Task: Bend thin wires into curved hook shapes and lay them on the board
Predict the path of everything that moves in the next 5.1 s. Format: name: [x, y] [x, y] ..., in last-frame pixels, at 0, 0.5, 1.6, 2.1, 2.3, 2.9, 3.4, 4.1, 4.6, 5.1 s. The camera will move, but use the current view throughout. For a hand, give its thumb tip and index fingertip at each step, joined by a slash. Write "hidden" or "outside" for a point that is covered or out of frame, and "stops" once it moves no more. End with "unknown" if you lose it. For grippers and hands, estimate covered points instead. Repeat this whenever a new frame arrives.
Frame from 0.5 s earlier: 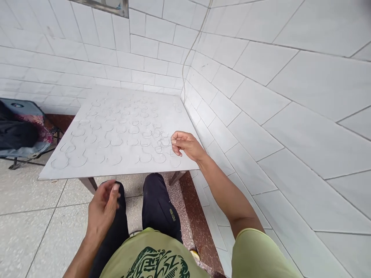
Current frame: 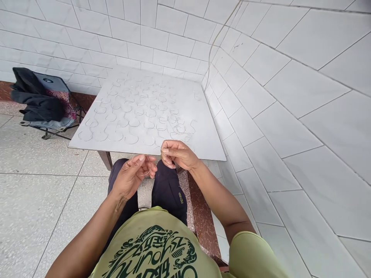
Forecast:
thin bent metal wire: [157, 157] [154, 165] [154, 169] [154, 173] [150, 173] [146, 175] [152, 179] [150, 173] stops
left hand: [145, 157]/[155, 161] [148, 167]/[153, 174] [153, 170]/[156, 178] [152, 180]/[154, 176] [146, 176]/[145, 169] [142, 176]/[146, 174] [146, 184]/[154, 182] [145, 174]/[148, 174] [146, 178]/[148, 178] [149, 182]/[152, 183]
right hand: [163, 151]/[166, 156] [161, 152]/[161, 169] [160, 166]/[152, 166] [159, 165]/[152, 171] [159, 164]/[152, 168] [156, 166]/[150, 173] [156, 173]/[155, 182] [158, 172]/[153, 174] [153, 178]/[148, 178] [154, 184]/[148, 174]

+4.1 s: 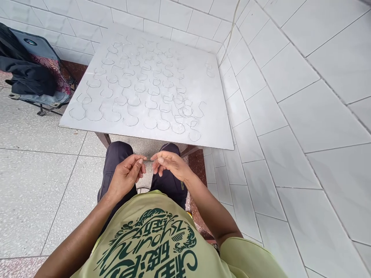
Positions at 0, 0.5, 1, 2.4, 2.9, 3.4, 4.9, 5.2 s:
thin bent metal wire: [148, 160] [150, 161] [152, 159] [151, 160] [147, 161] [144, 170] [144, 163] [144, 163]
left hand: [143, 161]/[147, 160] [144, 165]/[147, 165] [148, 169]/[151, 170] [146, 165]/[147, 167] [141, 160]/[144, 152] [142, 163]/[141, 161] [143, 168]/[145, 166] [144, 167]/[146, 166]
right hand: [158, 160]/[152, 161] [152, 165]/[146, 165] [152, 170]/[146, 160] [156, 169]/[151, 167] [154, 172]/[148, 170] [152, 176]/[144, 174] [154, 172]/[146, 167] [153, 174]/[147, 169]

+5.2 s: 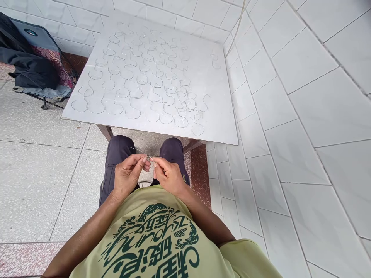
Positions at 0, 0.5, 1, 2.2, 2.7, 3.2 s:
thin bent metal wire: [146, 155] [152, 151] [152, 150] [153, 157] stops
left hand: [146, 159]/[148, 159] [144, 160]/[147, 156] [149, 159]/[151, 161] [148, 158]/[150, 157] [152, 163]/[151, 155] [153, 163]/[150, 153]
right hand: [155, 166]/[148, 161] [160, 161]/[155, 157] [160, 161]/[156, 166] [157, 168]/[154, 164] [161, 157]/[155, 159] [160, 154]/[156, 159]

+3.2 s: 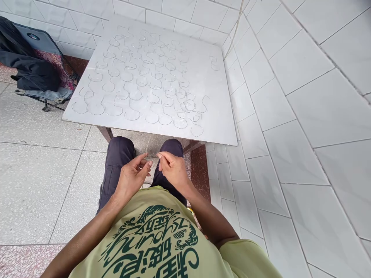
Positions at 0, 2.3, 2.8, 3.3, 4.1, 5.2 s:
thin bent metal wire: [152, 155] [216, 69] [215, 72] stops
thin bent metal wire: hidden [200, 106] [200, 106] [198, 104] [206, 95] [150, 142]
right hand: [159, 156]/[155, 160] [219, 68]/[219, 73] [213, 83]/[215, 88] [203, 104]/[205, 105] [217, 93]/[214, 94] [163, 142]/[158, 142]

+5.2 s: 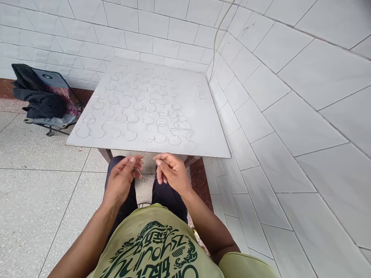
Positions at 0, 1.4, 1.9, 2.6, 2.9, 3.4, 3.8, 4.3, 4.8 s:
thin bent metal wire: [148, 160] [149, 172] [149, 172] [146, 178] [143, 177] stops
left hand: [137, 159]/[142, 157] [149, 173]/[149, 179] [150, 175]/[151, 176] [150, 185]/[147, 193] [146, 187]/[144, 194] [146, 184]/[145, 192] [142, 183]/[141, 190] stops
right hand: [158, 160]/[154, 161] [158, 176]/[149, 172] [157, 177]/[148, 173] [149, 176]/[143, 172] [139, 172]/[147, 177] [146, 165]/[145, 169] [149, 175]/[147, 180] [150, 178]/[151, 183] [151, 177]/[150, 180]

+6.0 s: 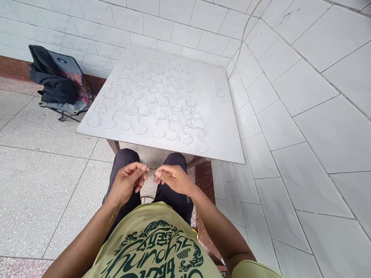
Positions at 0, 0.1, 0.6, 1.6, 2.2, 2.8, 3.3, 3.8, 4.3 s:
thin bent metal wire: [151, 170] [151, 169] [151, 171] [154, 174] [157, 183] [158, 185] [153, 172] [156, 171] [158, 172]
left hand: [147, 166]/[148, 171] [147, 166]/[148, 171] [147, 172]/[147, 180] [151, 175]/[155, 175] [153, 178]/[153, 183] [152, 179]/[154, 182] [152, 172]/[154, 173] [151, 177]/[155, 176] [157, 178]/[158, 174]
right hand: [157, 173]/[155, 180] [154, 175]/[152, 185] [157, 172]/[156, 180] [155, 176]/[163, 186] [156, 176]/[153, 171] [160, 171]/[154, 175] [156, 175]/[153, 177] [157, 176]/[151, 179] [160, 175]/[158, 182]

